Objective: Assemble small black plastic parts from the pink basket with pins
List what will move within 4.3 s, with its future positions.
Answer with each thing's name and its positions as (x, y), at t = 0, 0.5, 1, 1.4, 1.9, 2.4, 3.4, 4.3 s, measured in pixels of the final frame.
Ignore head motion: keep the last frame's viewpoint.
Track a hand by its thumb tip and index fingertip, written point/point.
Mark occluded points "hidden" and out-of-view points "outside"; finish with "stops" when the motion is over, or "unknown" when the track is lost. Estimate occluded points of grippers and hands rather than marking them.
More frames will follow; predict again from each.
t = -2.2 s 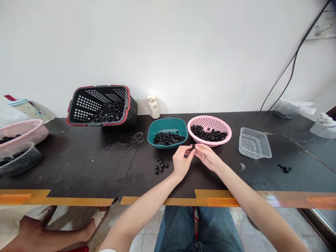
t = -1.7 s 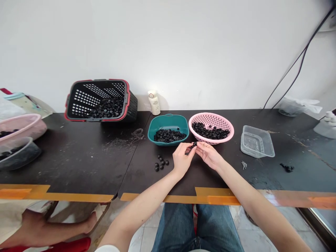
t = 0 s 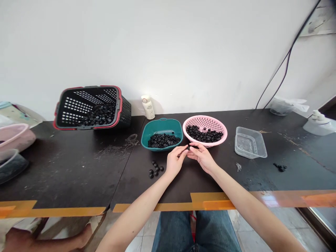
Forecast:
small black round plastic assembly: (188, 147) (187, 150) (188, 150) (188, 150) (188, 151) (190, 153) stops
left hand: (187, 151)/(189, 146) (187, 154)/(188, 148) (189, 154)/(189, 149) (188, 154)/(189, 148) (187, 155)/(189, 149) (190, 157)/(192, 151) (192, 158)/(193, 152) (192, 158)/(194, 153)
right hand: (191, 149)/(190, 145) (190, 150)/(188, 147) (191, 150)/(190, 147) (192, 150)/(191, 148) (191, 152)/(191, 151) (193, 154)/(193, 150) (195, 156)/(198, 152) (196, 156)/(195, 152)

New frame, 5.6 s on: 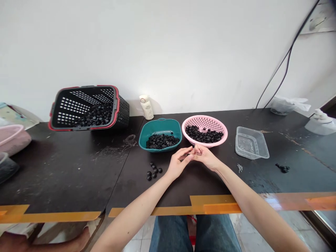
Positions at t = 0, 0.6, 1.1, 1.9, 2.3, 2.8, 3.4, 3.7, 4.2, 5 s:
small black plastic base piece: hidden hidden hidden hidden hidden hidden hidden hidden (203, 169) (193, 159)
left hand: (192, 157)/(192, 148) (189, 154)/(192, 149) (189, 155)/(193, 150) (185, 153)/(186, 153) (174, 170)/(173, 170) (172, 164)/(171, 160) (165, 140)/(165, 137) (168, 133)/(164, 131) (206, 173)/(204, 172) (196, 162)/(193, 159)
right hand: (191, 156)/(200, 153) (190, 154)/(192, 152) (189, 155)/(191, 152) (188, 153)/(186, 152) (183, 166)/(180, 166) (191, 169)/(189, 169) (253, 175)/(250, 173) (258, 170)/(255, 169) (244, 170)/(243, 169) (198, 157)/(198, 156)

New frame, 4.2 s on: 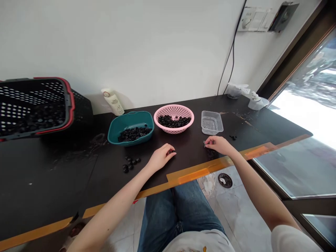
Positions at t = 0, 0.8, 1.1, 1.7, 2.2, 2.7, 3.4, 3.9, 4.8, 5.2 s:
small black plastic base piece: (174, 151) (164, 145) (162, 143) (162, 146) (166, 147) hidden hidden hidden (156, 141) (154, 139)
small metal pin: hidden hidden (164, 143) (163, 145) (167, 146) hidden hidden (162, 141) (157, 139) (155, 139)
small black round plastic cap: hidden hidden hidden hidden hidden hidden hidden hidden (163, 120) (158, 139)
left hand: (176, 154)/(176, 153) (167, 147)/(164, 145) (164, 145)/(164, 143) (163, 148)/(165, 145) (166, 148)/(168, 146) (163, 145)/(167, 145) (163, 143)/(165, 144) (161, 142)/(162, 142) (156, 140)/(157, 141) (155, 142)/(152, 139)
right hand: (207, 146)/(206, 145) (166, 141)/(167, 141) (166, 142)/(165, 140) (166, 144)/(164, 142) (168, 146)/(170, 145) (165, 147)/(169, 147) (165, 143)/(163, 146) (169, 115)/(168, 116) (164, 119)/(161, 117) (160, 141)/(159, 136)

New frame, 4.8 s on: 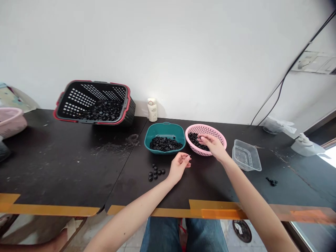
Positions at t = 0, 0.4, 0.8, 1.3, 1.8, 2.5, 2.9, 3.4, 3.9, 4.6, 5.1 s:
small black round plastic cap: (200, 139) (192, 156) (193, 157) (194, 158) (193, 158) (192, 159) stops
left hand: (190, 157)/(188, 157) (188, 159)/(186, 154) (190, 160)/(190, 157) (193, 163)/(193, 158) (192, 163)/(193, 159) (193, 163)/(191, 160) (193, 163)/(191, 160) (193, 163)/(191, 161) (192, 163)/(190, 160) (195, 164)/(194, 159) (195, 164)/(193, 159)
right hand: (202, 138)/(198, 135) (194, 160)/(193, 153) (196, 157)/(193, 154) (197, 158)/(194, 156) (195, 158)/(194, 156) (196, 159)/(193, 158) (196, 159)/(193, 156) (196, 158)/(192, 158) (194, 162)/(191, 158) (196, 159)/(193, 161) (195, 159)/(193, 164)

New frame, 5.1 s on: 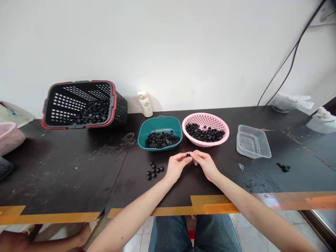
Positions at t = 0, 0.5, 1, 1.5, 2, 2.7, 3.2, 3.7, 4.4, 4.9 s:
small black plastic base piece: (188, 155) (190, 157) (190, 159) (189, 156) (184, 164) (189, 179) (171, 183) hidden hidden hidden
small black round plastic cap: (188, 155) (190, 157) (191, 158) (190, 156) (185, 164) (189, 179) (171, 183) hidden hidden hidden
left hand: (192, 159)/(191, 153) (195, 161)/(193, 159) (194, 162)/(194, 162) (191, 160)/(192, 149) (187, 169)/(185, 159) (194, 183)/(189, 179) (181, 184)/(178, 180) (158, 184)/(161, 174) (165, 175)/(165, 173) (156, 143)/(155, 141)
right hand: (192, 154)/(190, 160) (189, 161)/(185, 156) (186, 162)/(190, 169) (197, 150)/(191, 156) (193, 153)/(191, 158) (191, 156)/(190, 161) stops

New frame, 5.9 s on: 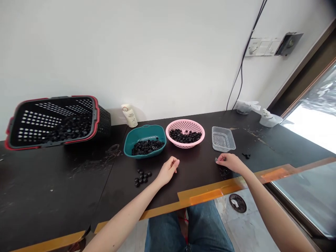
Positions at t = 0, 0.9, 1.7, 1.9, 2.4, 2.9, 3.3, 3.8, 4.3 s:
small black plastic base piece: hidden (180, 162) (171, 157) (172, 159) (175, 158) (172, 157) (170, 157) stops
small black round plastic cap: hidden hidden hidden hidden hidden hidden (174, 133) (172, 152) (171, 155)
left hand: (179, 160)/(178, 166) (182, 165)/(180, 162) (173, 158)/(172, 156) (175, 160)/(174, 157) (173, 157)/(176, 159) (170, 156)/(175, 158) (172, 157)/(173, 157) (170, 159)/(169, 155) (170, 158)/(170, 154)
right hand: (218, 162)/(219, 163) (201, 155)/(199, 153) (175, 157)/(176, 156) (176, 159)/(176, 157) (178, 153)/(178, 149) (173, 136)/(175, 138) (173, 133)/(174, 134) (173, 154)/(171, 152) (173, 155)/(170, 153)

